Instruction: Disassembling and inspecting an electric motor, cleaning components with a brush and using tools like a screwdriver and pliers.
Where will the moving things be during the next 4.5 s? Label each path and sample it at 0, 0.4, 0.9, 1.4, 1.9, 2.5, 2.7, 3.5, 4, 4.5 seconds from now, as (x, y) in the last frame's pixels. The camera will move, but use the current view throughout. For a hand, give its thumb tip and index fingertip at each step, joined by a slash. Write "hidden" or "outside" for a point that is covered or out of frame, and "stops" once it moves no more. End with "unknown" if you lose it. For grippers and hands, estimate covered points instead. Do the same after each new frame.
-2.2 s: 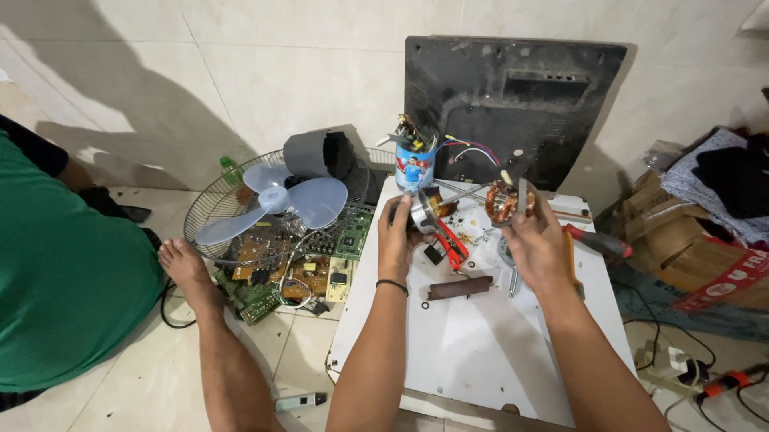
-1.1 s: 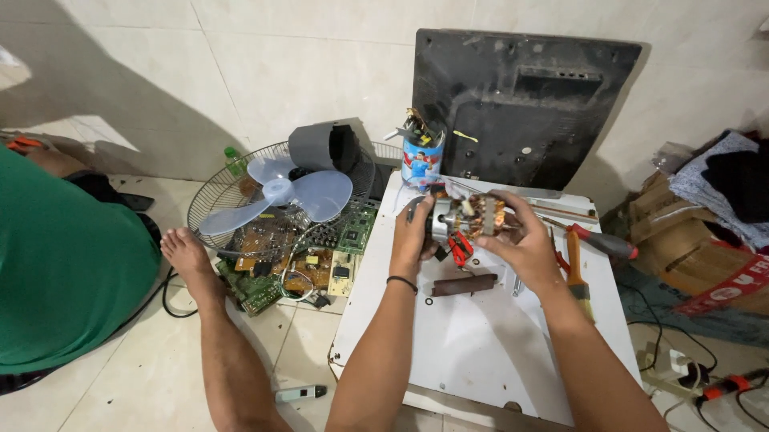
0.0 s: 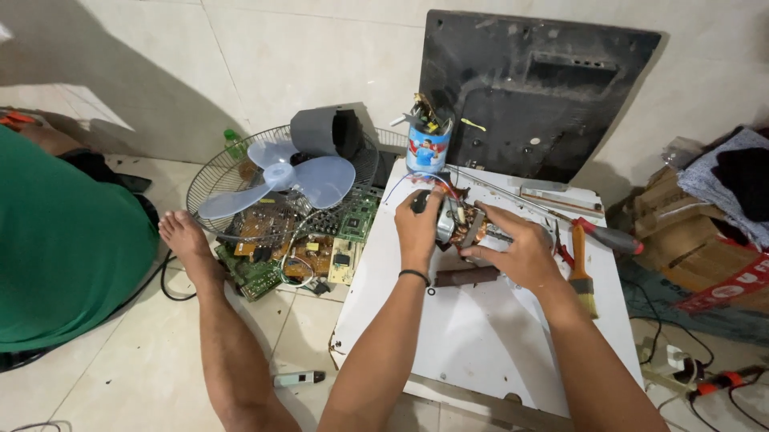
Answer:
copper-wound motor stator with wires: (472, 227) (468, 227) (466, 230) (467, 231) (468, 230) (473, 232) (471, 230) (494, 236) (496, 238) (494, 243)
silver motor housing with rotor shaft: (445, 221) (439, 225) (437, 228) (437, 231) (439, 231) (443, 230) (443, 231) (453, 228) (454, 229) (457, 234)
left hand: (442, 189)/(436, 194) (437, 189)/(437, 202) (434, 192)/(436, 205) (434, 193)/(436, 206) (434, 195)/(434, 200) (437, 200)/(440, 203) (437, 202)/(439, 204) (442, 204)/(448, 203) (445, 206)/(452, 205) (448, 207)/(454, 208)
right hand: (463, 249)/(473, 200) (461, 249)/(471, 203) (458, 262)/(471, 206) (460, 257)/(476, 212) (463, 257)/(486, 212) (468, 255)/(484, 212) (471, 253)/(488, 211) (485, 265)/(514, 218) (493, 269)/(512, 223) (483, 268)/(505, 223)

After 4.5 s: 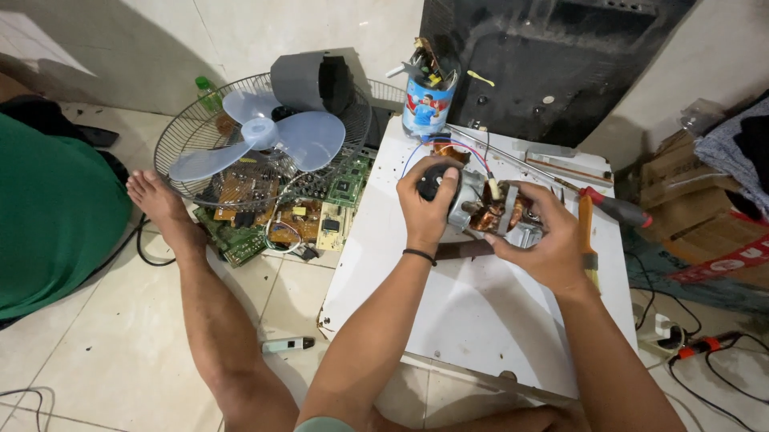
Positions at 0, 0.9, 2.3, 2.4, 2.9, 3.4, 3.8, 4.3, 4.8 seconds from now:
copper-wound motor stator with wires: (501, 209) (487, 209) (496, 188) (496, 189) (485, 188) (493, 195) (505, 200) stops
silver motor housing with rotor shaft: (463, 199) (457, 205) (469, 169) (468, 168) (479, 166) (483, 174) (497, 181) stops
left hand: (454, 168)/(460, 169) (451, 168)/(455, 182) (493, 187)/(455, 138) (487, 180)/(456, 139) (462, 174)/(472, 152) (482, 181)/(466, 161) (494, 186)/(481, 169) (511, 192)/(491, 165) (503, 193)/(493, 163)
right hand: (487, 236)/(515, 186) (477, 232)/(499, 180) (549, 188)/(522, 182) (560, 181)/(516, 177) (509, 198)/(513, 159) (519, 192)/(514, 170) (537, 196)/(532, 183) (550, 194)/(529, 175) (544, 194)/(526, 177)

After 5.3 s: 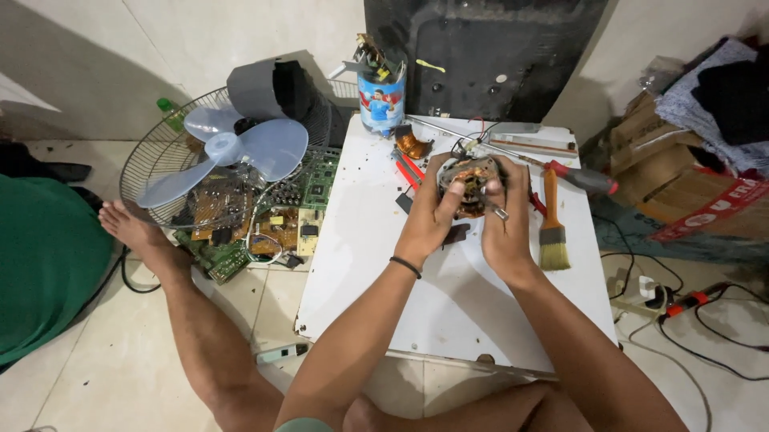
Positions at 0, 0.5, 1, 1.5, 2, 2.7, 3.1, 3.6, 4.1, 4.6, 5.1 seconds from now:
copper-wound motor stator with wires: (470, 187) (454, 185) (446, 184) (444, 183) (441, 191) (443, 188) (443, 189) (453, 180) (452, 187) (458, 203) (456, 210)
silver motor housing with rotor shaft: (461, 167) (441, 169) (431, 168) (429, 166) (429, 169) (418, 178) (421, 180) (431, 169) (440, 166) (457, 181) (456, 188)
left hand: (462, 185)/(456, 157) (454, 171)/(443, 153) (446, 165)/(434, 146) (442, 164)/(436, 146) (413, 148)/(419, 143) (394, 156)/(420, 156) (405, 158)/(424, 152) (462, 170)/(430, 138) (433, 154)/(425, 142) (430, 173)/(446, 169) (434, 182)/(446, 185)
right hand: (496, 181)/(485, 153) (475, 188)/(470, 154) (468, 193)/(469, 162) (464, 191)/(464, 161) (464, 192)/(465, 159) (424, 216)/(458, 167) (428, 214)/(462, 164) (437, 208)/(474, 155) (481, 177)/(462, 154) (485, 180)/(471, 143) (490, 181)/(455, 153)

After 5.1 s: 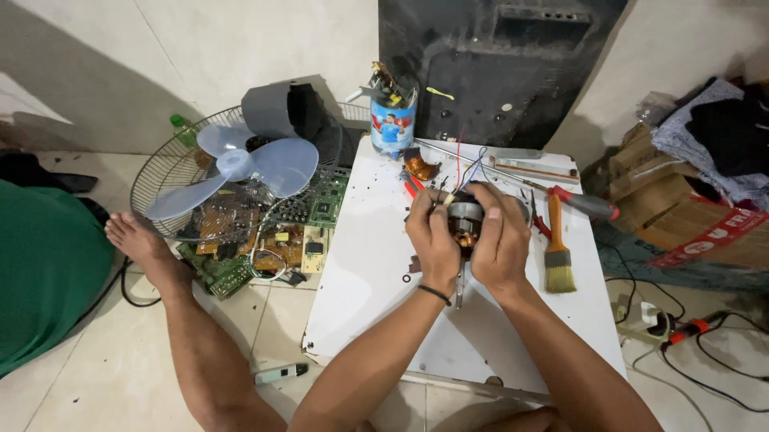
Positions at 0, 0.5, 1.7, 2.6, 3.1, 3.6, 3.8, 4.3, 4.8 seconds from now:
copper-wound motor stator with wires: (465, 233) (461, 232) (451, 207) (412, 193) (409, 195) (411, 196) (404, 194) (392, 191) (394, 190)
silver motor housing with rotor shaft: (465, 211) (462, 210) (444, 192) (409, 183) (407, 183) (407, 184) (399, 183) (386, 181) (390, 179)
long screwdriver with red and gray handle: (552, 191) (552, 191) (554, 191) (664, 211) (685, 232) (719, 266) (671, 200) (463, 215) (458, 193)
left hand: (443, 205)/(455, 207) (441, 202)/(453, 203) (445, 187)/(430, 177) (387, 180)/(410, 180) (391, 178)/(410, 173) (387, 183)/(408, 182) (380, 181)/(403, 181) (369, 184)/(391, 178) (368, 181)/(393, 176)
right hand: (499, 206)/(465, 178) (492, 211)/(458, 193) (564, 188)/(576, 174) (706, 257)/(724, 229) unknown

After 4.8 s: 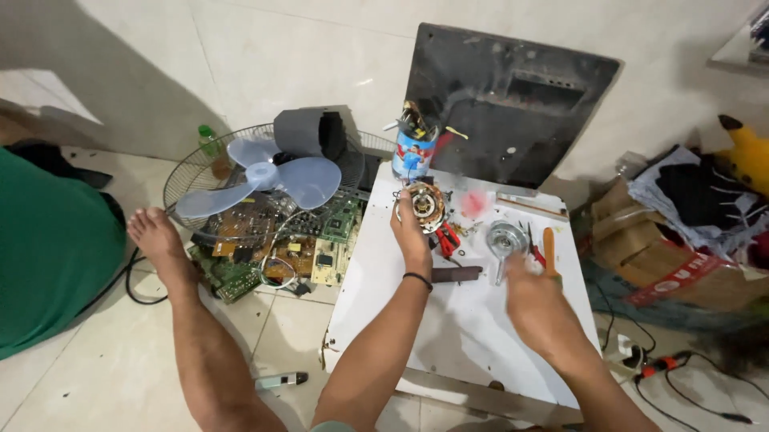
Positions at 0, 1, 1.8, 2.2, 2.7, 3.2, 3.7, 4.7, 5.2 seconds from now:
copper-wound motor stator with wires: (422, 206) (431, 207) (440, 220) (454, 231) (463, 233) (466, 216) (462, 226) (470, 230) (469, 227)
silver motor housing with rotor shaft: (419, 197) (429, 197) (448, 208) (462, 221) (465, 221) (456, 209) (443, 222) (450, 226) (453, 224)
long screwdriver with red and gray handle: (481, 214) (515, 244) (531, 276) (518, 173) (498, 169) (497, 151) (475, 156) (478, 167) (482, 163)
left hand: (402, 197)/(421, 195) (409, 198)/(428, 195) (408, 205)/(429, 197) (416, 203)/(441, 198) (434, 202)/(451, 208) (428, 188)/(457, 190) (412, 208)/(433, 206) (437, 202)/(458, 197) (445, 213)/(451, 207)
right hand: (517, 287)/(510, 273) (532, 319)/(525, 308) (542, 339)/(530, 337) (478, 276)/(499, 206) (467, 266)/(482, 203) (462, 245)/(487, 186) (453, 256)/(471, 200) (460, 258)/(482, 200) (460, 260)/(487, 183)

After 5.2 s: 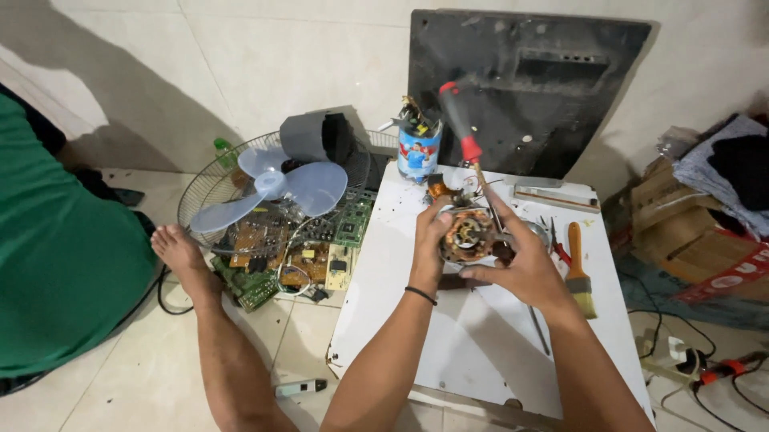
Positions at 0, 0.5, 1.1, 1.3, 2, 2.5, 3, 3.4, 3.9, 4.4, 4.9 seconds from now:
copper-wound motor stator with wires: (469, 235) (448, 229) (453, 234) (453, 234) (460, 235) (447, 231) (462, 233) (467, 234) stops
silver motor housing with rotor shaft: (452, 233) (436, 231) (439, 236) (439, 236) (447, 235) (434, 231) (448, 228) (447, 228) (451, 231) (453, 233) (447, 235)
long screwdriver with red and gray handle: (476, 166) (567, 215) (542, 267) (577, 263) (540, 230) (520, 213) (490, 202) (503, 209) stops
left hand: (442, 221)/(451, 213) (416, 218)/(429, 209) (423, 221)/(436, 214) (423, 220)/(434, 213) (432, 217)/(443, 210) (415, 212)/(431, 212) (443, 217)/(441, 208) (416, 206)/(447, 211) (434, 216)/(451, 214) (437, 220)/(449, 219) (433, 218)/(451, 211)
right hand: (460, 272)/(485, 186) (592, 288)/(589, 243) (593, 345)/(580, 301) (609, 347)/(607, 294) outside (538, 219)/(523, 213) (488, 203)/(480, 202) (455, 257)/(471, 201) (451, 257)/(469, 204) (452, 261)/(470, 201) (454, 269)/(474, 209)

